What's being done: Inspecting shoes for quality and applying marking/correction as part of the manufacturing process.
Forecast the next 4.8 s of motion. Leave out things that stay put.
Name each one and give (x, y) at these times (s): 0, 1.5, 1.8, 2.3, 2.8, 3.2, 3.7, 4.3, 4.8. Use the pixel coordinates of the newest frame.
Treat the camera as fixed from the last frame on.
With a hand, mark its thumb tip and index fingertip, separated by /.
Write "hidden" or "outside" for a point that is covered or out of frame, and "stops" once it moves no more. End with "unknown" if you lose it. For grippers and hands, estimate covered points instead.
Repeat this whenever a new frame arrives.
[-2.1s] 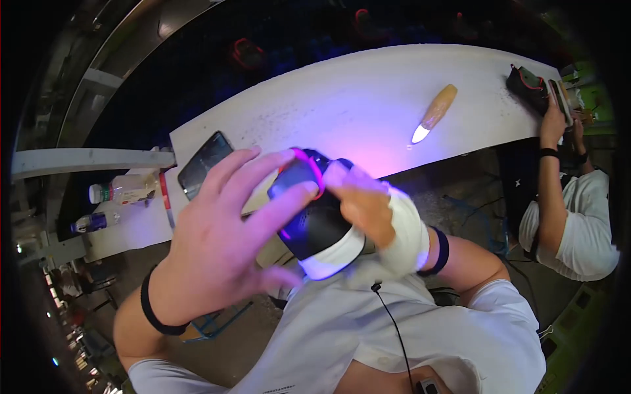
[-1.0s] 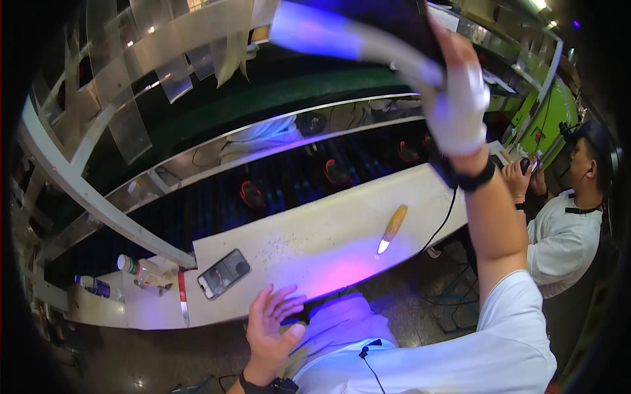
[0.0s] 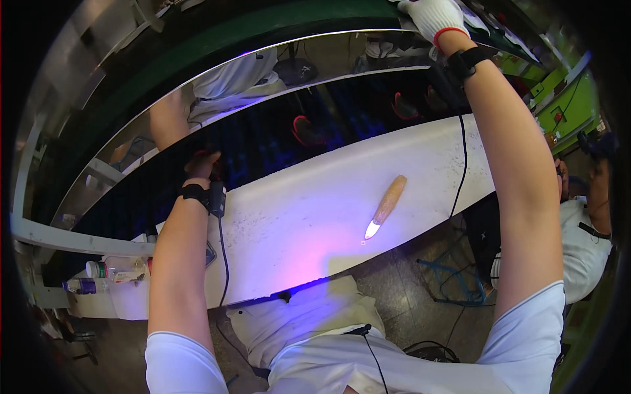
black shoe upper with pink laces: (202, 163) (247, 299) (268, 299) (271, 310) (259, 311) (253, 313) (239, 312) (240, 311) (290, 298)
black and white shoe sole: (412, 12) (333, 285) (295, 318) (294, 332) (278, 336) (262, 344) (249, 339) (260, 328) (305, 324)
left hand: (218, 148)/(209, 152) (280, 304)/(248, 297) (277, 324)/(264, 317) (293, 348)/(267, 336) (252, 346)/(256, 322) (280, 361)/(249, 324) (244, 354)/(223, 332) (251, 335)/(211, 302) (303, 321)/(289, 301)
right hand: (404, 4)/outside (370, 303)/(360, 268) (300, 331)/(314, 310) (298, 344)/(314, 321) (280, 339)/(280, 309) (281, 325)/(279, 317) (272, 311)/(271, 299) (266, 315)/(270, 311) (316, 343)/(306, 302)

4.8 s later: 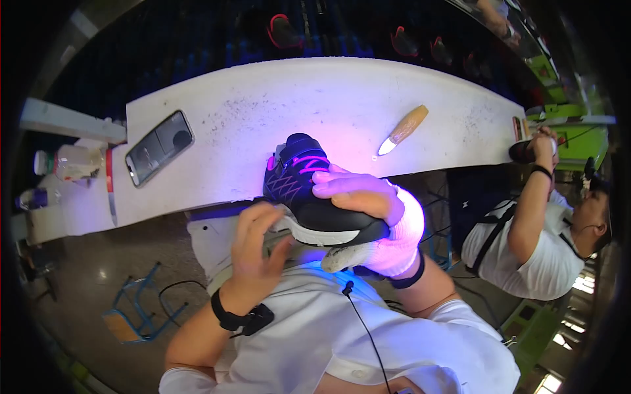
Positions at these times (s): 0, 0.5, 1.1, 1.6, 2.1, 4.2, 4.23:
black shoe upper with pink laces: (311, 189) (306, 190) (345, 170) (324, 140) (230, 146) hidden hidden
black and white shoe sole: (317, 234) (330, 238) (354, 198) (328, 175) (286, 135) hidden hidden
left hand: (291, 239)/(284, 206) (332, 237)/(307, 224) (335, 207)/(337, 182) (280, 208)/(283, 133) (237, 191)/(228, 127) (294, 276)/(256, 201) (291, 269)/(253, 196)
right hand: (323, 265)/(329, 200) (330, 276)/(348, 204) (372, 211)/(385, 176) (376, 162)/(366, 159) (269, 85)/(262, 86) unknown

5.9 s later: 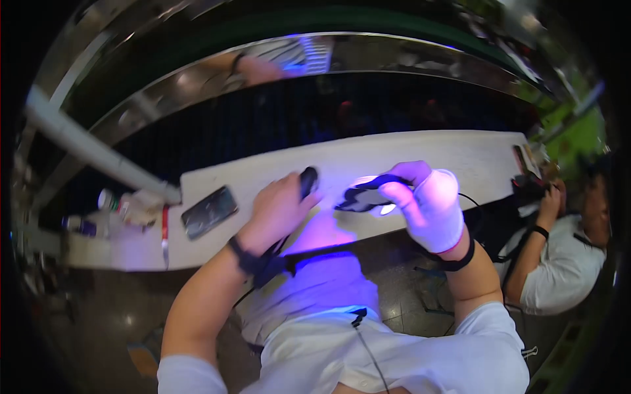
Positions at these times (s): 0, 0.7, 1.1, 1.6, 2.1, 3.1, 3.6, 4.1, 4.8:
black shoe upper with pink laces: (304, 185) (280, 230) (283, 246) (289, 246) (272, 249) (250, 255) (271, 241) (291, 245) (335, 225)
black and white shoe sole: (373, 195) (328, 251) (309, 272) (301, 289) (268, 294) (266, 286) (306, 274) (327, 275) (350, 252)
left hand: (308, 197)/(295, 190) (305, 255)/(293, 244) (309, 289)/(281, 275) (302, 303)/(286, 269) (277, 304)/(258, 270) (260, 299)/(229, 259) (286, 291)/(282, 246) (328, 281)/(305, 266) (342, 262)/(329, 245)
right hand: (383, 201)/(390, 185) (338, 258)/(348, 237) (316, 278)/(331, 257) (305, 300)/(325, 275) (290, 278)/(287, 270) (276, 272)/(279, 269) (304, 284)/(317, 240) (321, 302)/(321, 250) (387, 252)/(384, 231)

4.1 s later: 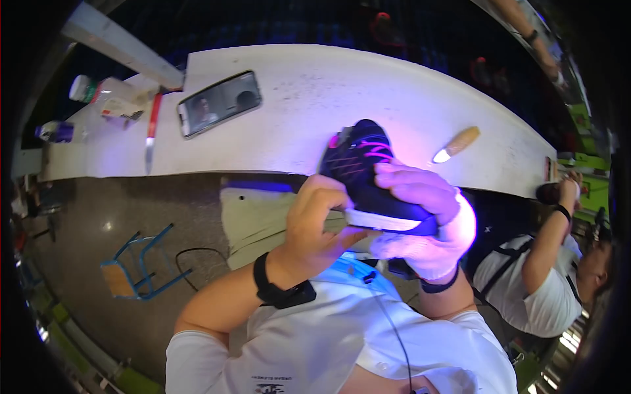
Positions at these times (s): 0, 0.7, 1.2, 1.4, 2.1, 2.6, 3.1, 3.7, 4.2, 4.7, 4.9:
black shoe upper with pink laces: (370, 175) (401, 168) (395, 166) (392, 150) (330, 128) (381, 106) (414, 207) (306, 180) hidden hidden hidden
black and white shoe sole: (380, 222) (404, 197) (399, 192) (392, 172) (399, 121) (406, 108) (433, 227) (332, 212) hidden hidden hidden
left hand: (365, 225)/(347, 200) (384, 204)/(382, 181) (377, 197)/(392, 167) (370, 182)/(384, 134) (341, 174)/(318, 109) (381, 146)/(345, 90) (389, 212)/(402, 178) (310, 220)/(290, 172) outside (310, 272)/(279, 284) (315, 248)/(294, 253)
right hand: (367, 258)/(397, 191) (448, 212)/(447, 186) (403, 206)/(421, 175) (421, 181)/(423, 162) (438, 75)/(415, 81) (407, 73)/(387, 70) (428, 257)/(417, 166) (348, 192)/(352, 142) unknown

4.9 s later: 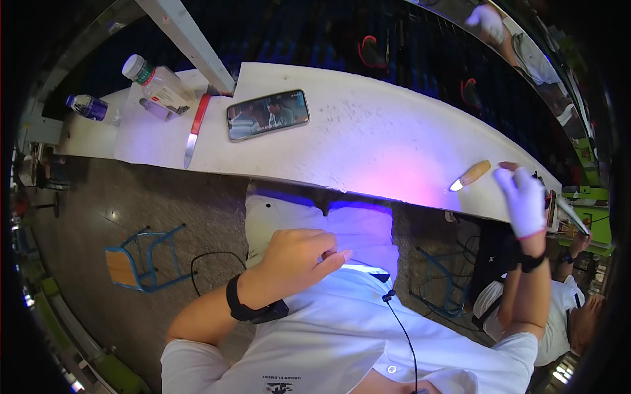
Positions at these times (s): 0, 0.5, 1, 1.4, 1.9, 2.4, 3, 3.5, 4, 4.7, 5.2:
black shoe upper with pink laces: (372, 52) (372, 52) (372, 52) (372, 52) (332, 49) (377, 142) (363, 142) (391, 159) (389, 181) (375, 196) (338, 193)
black and white shoe sole: hidden hidden hidden hidden hidden hidden (531, 167) (465, 188) (400, 217) (377, 248) (328, 241)
wooden-handled knife: (470, 175) (475, 147) (479, 157) stops
left hand: (345, 255)/(325, 258) (323, 243)/(308, 242) (329, 241)/(316, 239) (334, 183)/(331, 157) (351, 49)/(323, 49) (364, 117)/(370, 124) (401, 159)/(390, 139) (403, 184)/(404, 148) (382, 233)/(371, 212) (381, 257)/(369, 216) (348, 268)/(332, 207)
right hand: (502, 171)/(507, 160) (469, 157)/(475, 148) (551, 130)/(550, 118) (552, 37)/(556, 42) (540, 39)/(548, 52) (543, 40)/(547, 43) (564, 205)/(568, 187) (495, 198)/(484, 186) (404, 232)/(419, 213) (372, 257)/(403, 241) (348, 222)/(355, 211)

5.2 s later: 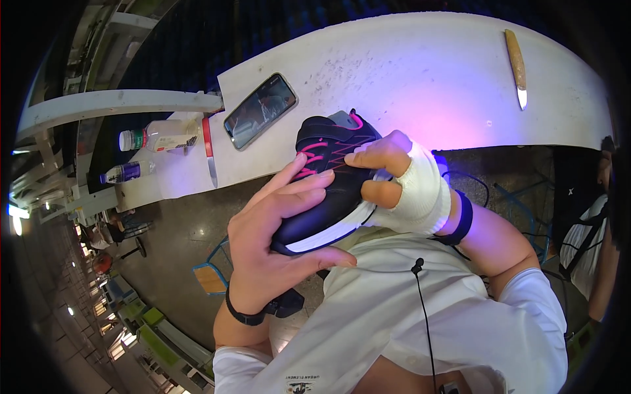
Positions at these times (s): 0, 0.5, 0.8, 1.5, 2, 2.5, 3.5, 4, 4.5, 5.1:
black shoe upper with pink laces: (327, 177) (313, 167) (309, 175) (403, 143) (384, 156) (417, 145) (395, 117) (339, 109) (469, 66) (441, 167)
black and white shoe sole: (330, 233) (317, 220) (323, 213) (446, 187) (424, 204) (448, 199) (464, 105) (379, 72) (464, 75) (413, 210)
left hand: (350, 264)/(314, 201) (308, 240)/(282, 210) (315, 232)/(279, 170) (402, 202)/(404, 146) (426, 208)/(392, 196) (439, 206)/(413, 180) (420, 168)/(389, 63) (378, 137)/(337, 101) (447, 141)/(394, 64) (378, 275)/(397, 145)
right hand: (365, 198)/(363, 187) (358, 175)/(351, 154) (348, 181)/(332, 158) (430, 251)/(452, 149) (408, 242)/(420, 161) (456, 224)/(479, 170) (469, 123)/(425, 49) (360, 15)/(341, 32) (452, 52)/(440, 47) (412, 214)/(433, 114)

